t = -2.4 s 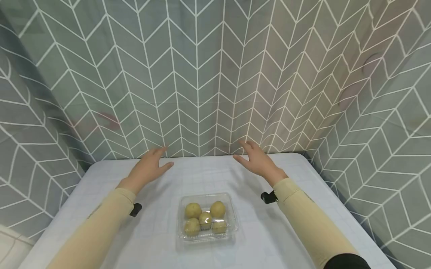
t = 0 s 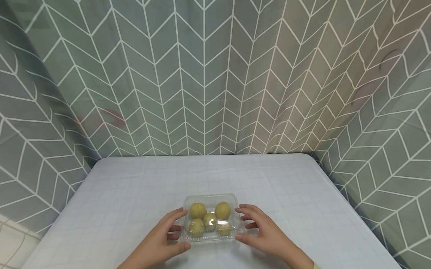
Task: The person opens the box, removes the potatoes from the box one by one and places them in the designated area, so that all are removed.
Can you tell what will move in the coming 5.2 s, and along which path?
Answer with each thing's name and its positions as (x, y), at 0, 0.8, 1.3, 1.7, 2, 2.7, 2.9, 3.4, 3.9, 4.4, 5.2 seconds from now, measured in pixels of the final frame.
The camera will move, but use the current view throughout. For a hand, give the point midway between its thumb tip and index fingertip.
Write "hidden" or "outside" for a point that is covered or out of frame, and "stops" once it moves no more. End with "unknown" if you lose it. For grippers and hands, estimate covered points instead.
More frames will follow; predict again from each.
clear plastic clamshell box: (210, 218) (211, 218) (210, 217) (211, 215) (212, 211) stops
left hand: (187, 229) (185, 224) (184, 221) (183, 203) (183, 191) (184, 185) (185, 190) (187, 206) (185, 218) (184, 221) (184, 222)
right hand: (235, 225) (233, 228) (235, 221) (237, 198) (234, 183) (232, 184) (231, 188) (231, 189) (231, 189) (232, 188) (232, 194)

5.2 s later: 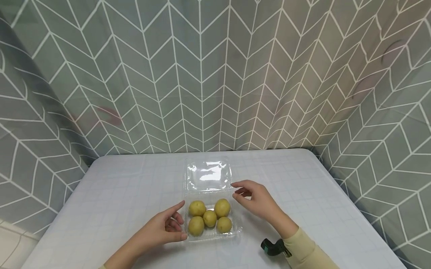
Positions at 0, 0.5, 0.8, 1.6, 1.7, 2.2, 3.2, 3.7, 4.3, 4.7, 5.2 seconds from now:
small yellow potato: (222, 208) (222, 208) (222, 208) (221, 210) (221, 211) (221, 208) (236, 191) (247, 185) (256, 181) (261, 181) (262, 182)
right hand: (231, 192) (221, 204) (219, 209) (219, 213) (221, 213) (221, 211) (232, 193) (244, 187) (254, 183) (260, 182) (261, 183)

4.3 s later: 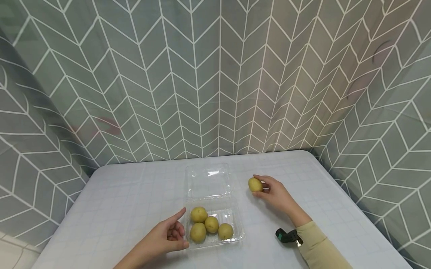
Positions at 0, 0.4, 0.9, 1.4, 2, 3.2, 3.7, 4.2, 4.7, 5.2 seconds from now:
right hand: (253, 187) (259, 186) (260, 186) (261, 184) (261, 185) (243, 191) (231, 202) (223, 215) (220, 225) (217, 227)

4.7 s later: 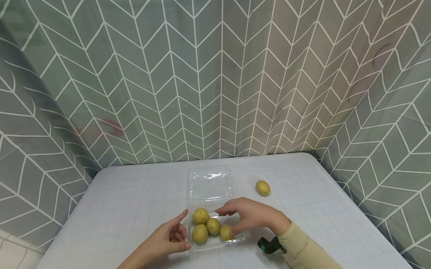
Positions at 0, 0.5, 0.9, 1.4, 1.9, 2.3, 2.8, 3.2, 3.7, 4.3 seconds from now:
small yellow potato: (227, 233) (227, 233) (226, 234) (227, 232) (227, 229) (227, 229) (228, 221) (227, 213) (226, 204) (235, 194)
right hand: (221, 226) (219, 229) (217, 232) (219, 228) (220, 229) (220, 229) (224, 224) (222, 217) (223, 207) (231, 198)

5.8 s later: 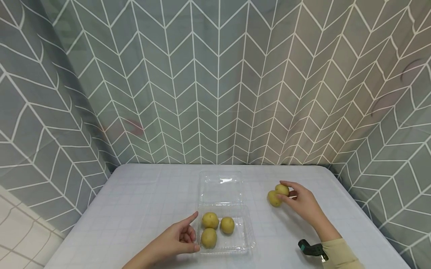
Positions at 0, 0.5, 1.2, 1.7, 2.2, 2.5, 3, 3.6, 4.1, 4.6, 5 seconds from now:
small yellow potato: (282, 191) (291, 191) (298, 195) stops
right hand: (280, 191) (290, 190) (297, 195) (298, 198) (298, 197) (298, 197) (298, 197) (303, 190) (291, 183) (274, 186) (259, 192)

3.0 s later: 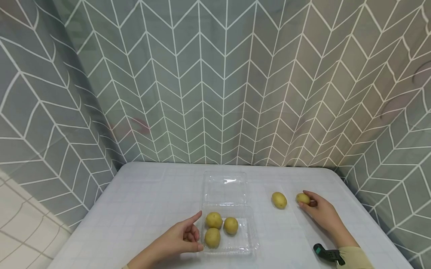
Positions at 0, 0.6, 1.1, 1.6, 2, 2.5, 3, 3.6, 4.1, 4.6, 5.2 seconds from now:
right hand: (303, 199) (308, 192) (296, 185) (279, 188) (264, 194) (247, 201) (235, 209) (228, 221) (227, 231) stops

